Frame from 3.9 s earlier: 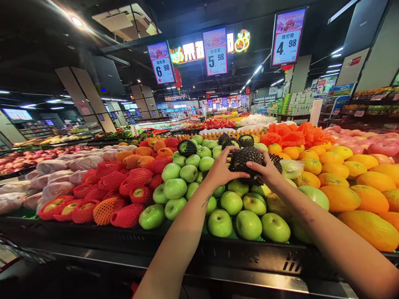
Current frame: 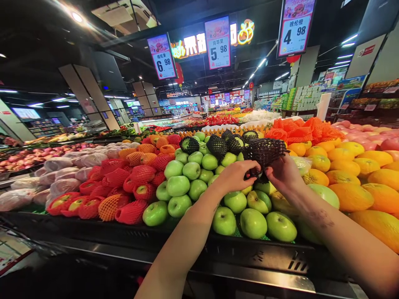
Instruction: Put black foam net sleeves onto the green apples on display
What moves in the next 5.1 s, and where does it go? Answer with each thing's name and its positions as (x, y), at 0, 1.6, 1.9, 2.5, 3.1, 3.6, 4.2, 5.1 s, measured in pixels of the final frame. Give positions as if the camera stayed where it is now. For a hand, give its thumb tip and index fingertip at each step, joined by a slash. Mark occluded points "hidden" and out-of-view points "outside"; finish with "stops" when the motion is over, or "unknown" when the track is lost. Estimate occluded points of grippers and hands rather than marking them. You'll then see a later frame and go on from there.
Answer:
black foam net sleeve: (264, 154) (251, 166) (252, 167) (254, 169) (254, 172) (253, 171) (263, 164) (254, 155)
green apple: hidden (203, 169) (205, 153) (235, 161) (241, 167) (246, 165) (254, 161) (250, 155)
left hand: (255, 179)/(259, 175) (209, 172)/(198, 163) (215, 153)/(204, 150) (233, 149)/(242, 153) (249, 161)/(251, 158) (252, 170)/(244, 162) (258, 173)/(253, 167) (255, 174)/(246, 150)

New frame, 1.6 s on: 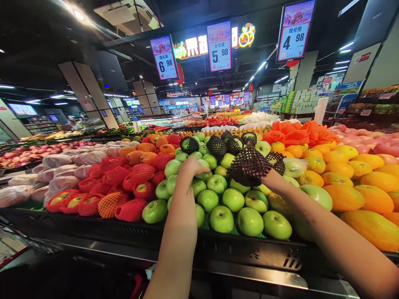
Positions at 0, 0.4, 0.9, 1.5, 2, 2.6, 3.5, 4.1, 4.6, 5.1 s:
black foam net sleeve: (249, 166) (251, 168) (252, 170) (252, 172) (252, 171) (261, 165) (252, 156) (239, 148) (242, 153) (252, 155)
green apple: (202, 169) (205, 153) (234, 161) (239, 167) (244, 165) (252, 161) (248, 156) (239, 148) (242, 151) (254, 155)
left hand: (208, 171)/(198, 163) (215, 153)/(203, 150) (232, 149)/(241, 154) (247, 161)/(249, 159) (250, 169)/(242, 162) (255, 173)/(251, 167) (253, 174)/(245, 151) (237, 149)/(238, 146) (235, 147)/(237, 148) (247, 153)/(243, 151)

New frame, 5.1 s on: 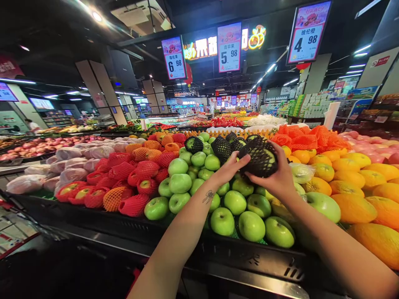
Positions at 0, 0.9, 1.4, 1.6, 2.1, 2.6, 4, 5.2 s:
black foam net sleeve: (257, 159) (218, 142) (204, 167) (206, 167) (209, 175) (204, 168) (189, 167) (196, 168)
green apple: (259, 159) (216, 144) (204, 167) (206, 168) (208, 177) (203, 168) (190, 168) (196, 170)
left hand: (252, 156)/(248, 153) (226, 152)/(206, 138) (201, 179)/(203, 161) (205, 179)/(205, 159) (216, 175)/(214, 163) (199, 159)/(200, 161) (219, 152)/(215, 156) unknown
right hand: (248, 172)/(267, 142) (267, 153)/(269, 143) (264, 157)/(267, 144) (266, 156)/(271, 144) (260, 165)/(260, 162) (258, 168)/(260, 170) (243, 180)/(242, 162) (241, 178)/(241, 176)

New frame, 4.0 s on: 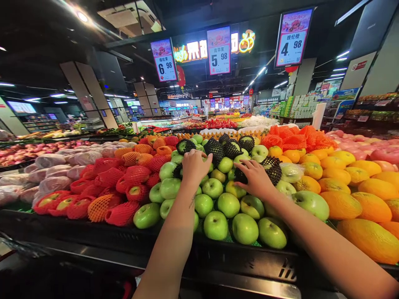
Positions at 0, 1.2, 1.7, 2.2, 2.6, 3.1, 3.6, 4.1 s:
black foam net sleeve: hidden hidden hidden (50, 214) (248, 162) (244, 174) (255, 156) (255, 160)
right hand: (235, 182)/(234, 164) (233, 180)/(233, 178) (237, 176)/(236, 176) (243, 168)/(241, 168) (260, 153)/(263, 143) (248, 169)/(246, 166) (263, 159)/(262, 144) (255, 163)/(255, 155)

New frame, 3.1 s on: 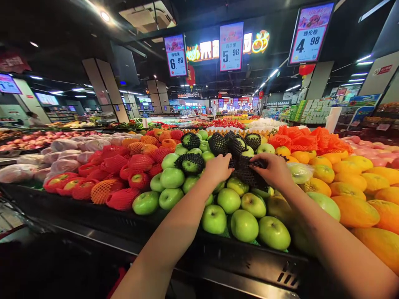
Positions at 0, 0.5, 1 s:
black foam net sleeve: (248, 169) (261, 151) (260, 154)
left hand: (234, 170)/(231, 160) (235, 161)/(235, 150) (248, 162)/(253, 163)
right hand: (252, 165)/(250, 161) (270, 155)/(270, 139) (260, 158)/(261, 149)

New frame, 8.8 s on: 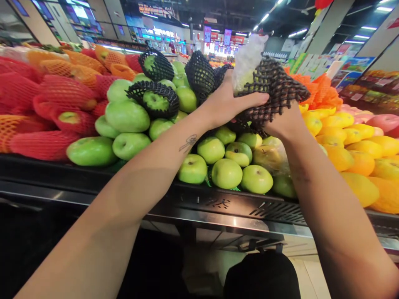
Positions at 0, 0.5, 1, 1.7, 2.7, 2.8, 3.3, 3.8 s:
black foam net sleeve: (273, 91) (250, 42) (260, 93) (262, 91) (264, 88) (267, 90) (268, 76) (254, 74)
green apple in clear plastic wrap: hidden (229, 57) (248, 89) (252, 88) (252, 83) (257, 90) (250, 82) (244, 74)
right hand: (235, 104)/(236, 99) (332, 31)/(318, 24) (286, 48)/(271, 56) (291, 48)/(282, 60) (285, 52)/(276, 72) (288, 53)/(278, 73) (346, 28)/(322, 40) (238, 106)/(275, 11)

